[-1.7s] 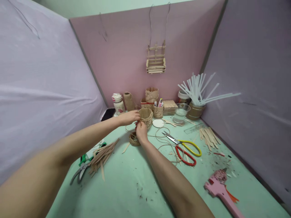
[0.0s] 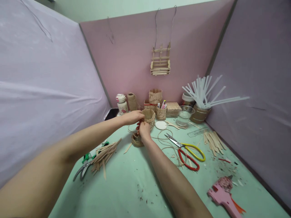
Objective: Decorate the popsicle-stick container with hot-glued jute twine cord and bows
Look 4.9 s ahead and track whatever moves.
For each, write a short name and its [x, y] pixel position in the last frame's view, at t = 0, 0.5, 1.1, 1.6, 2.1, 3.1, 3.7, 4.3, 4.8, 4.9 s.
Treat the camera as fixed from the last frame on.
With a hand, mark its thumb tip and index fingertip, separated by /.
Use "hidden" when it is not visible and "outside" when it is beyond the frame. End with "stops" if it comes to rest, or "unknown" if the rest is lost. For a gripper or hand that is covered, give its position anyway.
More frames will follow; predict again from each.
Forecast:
braided jute cord: [140, 122] [146, 118] [142, 124] [148, 185] [149, 172] [152, 185] [153, 186] [149, 199] stops
loose jute twine strand: [170, 156] [170, 156] [170, 156] [170, 156] [170, 156] [166, 155] [170, 158] [172, 163] stops
left hand: [141, 120]/[141, 122] [139, 119]/[147, 115] [143, 123]/[138, 127] outside [145, 166]/[139, 181] [148, 160]/[145, 170] [149, 157]/[151, 169] [148, 157]/[150, 163] stops
right hand: [141, 122]/[138, 124] [146, 120]/[142, 123] [142, 123]/[144, 131] unknown

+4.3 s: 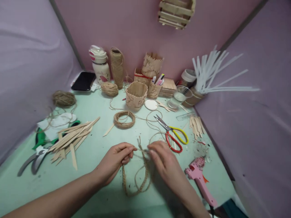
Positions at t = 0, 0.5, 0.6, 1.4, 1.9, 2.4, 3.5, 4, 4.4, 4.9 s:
braided jute cord: [135, 193] [136, 192] [135, 192] [130, 193] [129, 194] [128, 195] [131, 192] [131, 193] [130, 194] [130, 190]
red and yellow scissors: [170, 132] [171, 131] [171, 131] [156, 166] [152, 168] [151, 164] [174, 138] [174, 131] stops
left hand: [135, 146]/[137, 150] [134, 145]/[137, 149] [134, 145]/[137, 149] [131, 143]/[132, 144] [130, 146]/[131, 147] [133, 151]/[136, 153] [134, 150]/[135, 151] [134, 151]/[135, 151] [133, 153]/[135, 153] [132, 150]/[133, 151]
right hand: [154, 148]/[152, 149] [178, 142]/[178, 139] [177, 142]/[178, 138] [157, 177]/[157, 170] [151, 179]/[154, 171] [150, 174]/[153, 169] [171, 145]/[178, 148] [175, 136]/[178, 135] [136, 148]/[135, 150] [133, 149]/[135, 150]

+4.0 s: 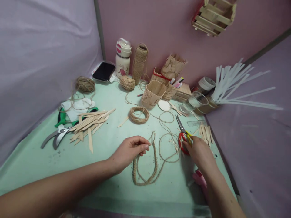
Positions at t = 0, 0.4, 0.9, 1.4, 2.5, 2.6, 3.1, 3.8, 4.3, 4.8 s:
braided jute cord: [145, 183] [144, 184] [144, 181] [144, 181] [136, 131] [136, 126] [141, 126] [153, 159] [146, 160] [145, 157]
left hand: [150, 146]/[150, 146] [149, 147]/[150, 147] [147, 144]/[148, 145] [148, 143]/[147, 145] [117, 108]/[117, 107] [107, 103]/[107, 101] [99, 101]/[98, 99] [153, 150]/[151, 140] [152, 146]/[149, 142] [149, 142]/[146, 138]
right hand: [186, 139]/[188, 139] [153, 143]/[150, 145] [149, 143]/[150, 145] [152, 142]/[149, 139] [149, 147]/[146, 143] [158, 144]/[156, 145] [173, 144]/[170, 146] [162, 148]/[159, 150] [186, 139]/[184, 140] [191, 143]/[193, 146]

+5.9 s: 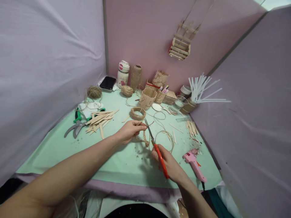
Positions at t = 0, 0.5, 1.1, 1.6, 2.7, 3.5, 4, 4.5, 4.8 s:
popsicle-stick container: [148, 99] [148, 99] [148, 99] [148, 99] [148, 99] [148, 99] [151, 97] [160, 112] [153, 124]
braided jute cord: [146, 143] [145, 144] [138, 167] [138, 169] [130, 160] [131, 150] stops
red and yellow scissors: [156, 148] [156, 150] [159, 150] [159, 152] [178, 126] [183, 127] stops
pink hot glue gun: [193, 162] [193, 162] [193, 162] [193, 162] [193, 162] [193, 162] [193, 162] [194, 159] [198, 156]
left hand: [149, 127]/[146, 129] [149, 129]/[147, 131] [148, 124]/[148, 130] [150, 132]/[147, 139] [133, 108]/[134, 111] [137, 97]/[142, 90] [149, 98]/[146, 96] [158, 113]/[150, 111] [152, 124]/[147, 122]
right hand: [151, 150]/[157, 156] [151, 150]/[157, 159] [154, 151]/[160, 159] [154, 154]/[161, 161] [178, 129]/[179, 129] [198, 143]/[194, 141] [203, 145]/[199, 144] [189, 164]/[196, 164] [195, 157]/[198, 161]

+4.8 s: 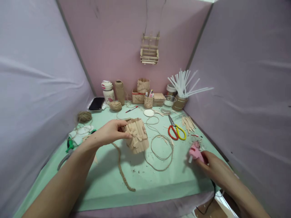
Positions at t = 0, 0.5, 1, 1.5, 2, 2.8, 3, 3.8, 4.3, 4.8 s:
popsicle-stick container: [136, 136] [133, 143] [131, 143] [131, 144] [130, 143] [141, 137] [141, 137] [140, 138] [140, 146] [141, 146]
pink hot glue gun: [196, 154] [170, 148] [160, 147] [158, 146] [165, 144] [180, 140] [187, 139] [184, 140] stops
left hand: [134, 136]/[131, 135] [132, 144]/[129, 139] [131, 143]/[127, 140] [131, 143]/[128, 139] [129, 142]/[126, 138] [147, 144]/[140, 138] [132, 142]/[133, 141] [137, 140]/[139, 140] [133, 143]/[136, 140] [143, 163]/[142, 145]
right hand: [194, 156]/[199, 160] [171, 157]/[164, 154] [160, 155]/[154, 152] [158, 155]/[152, 153] [163, 152]/[158, 150] [180, 146]/[172, 144] [189, 145]/[178, 143] [186, 146]/[176, 144] [185, 146]/[175, 144] [185, 147]/[174, 147]

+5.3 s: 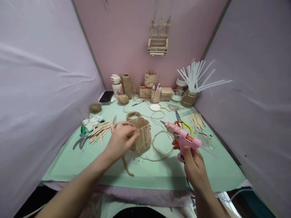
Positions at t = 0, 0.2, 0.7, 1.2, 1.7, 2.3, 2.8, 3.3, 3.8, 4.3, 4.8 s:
popsicle-stick container: [140, 136] [140, 133] [138, 136] [138, 137] [138, 137] [138, 137] [138, 137] [138, 137] [138, 137] [138, 136] [102, 121]
pink hot glue gun: [183, 137] [181, 141] [161, 141] [161, 141] [161, 140] [160, 140] [161, 140] [162, 140] [163, 140] [169, 143] [190, 147]
left hand: [139, 133]/[138, 134] [136, 128]/[135, 128] [137, 131]/[137, 127] [137, 130]/[137, 126] [137, 131]/[138, 126] [137, 131]/[138, 126] [137, 131]/[137, 127] [137, 131]/[137, 127] [137, 131]/[137, 127] [137, 130]/[136, 126] [92, 115]/[92, 112]
right hand: [184, 144]/[174, 142] [181, 148]/[171, 146] [162, 149]/[155, 145] [159, 147]/[154, 141] [159, 147]/[155, 142] [159, 147]/[155, 141] [159, 146]/[154, 141] [161, 147]/[155, 146] [162, 147]/[157, 144] [169, 150]/[167, 142] [191, 150]/[197, 151]

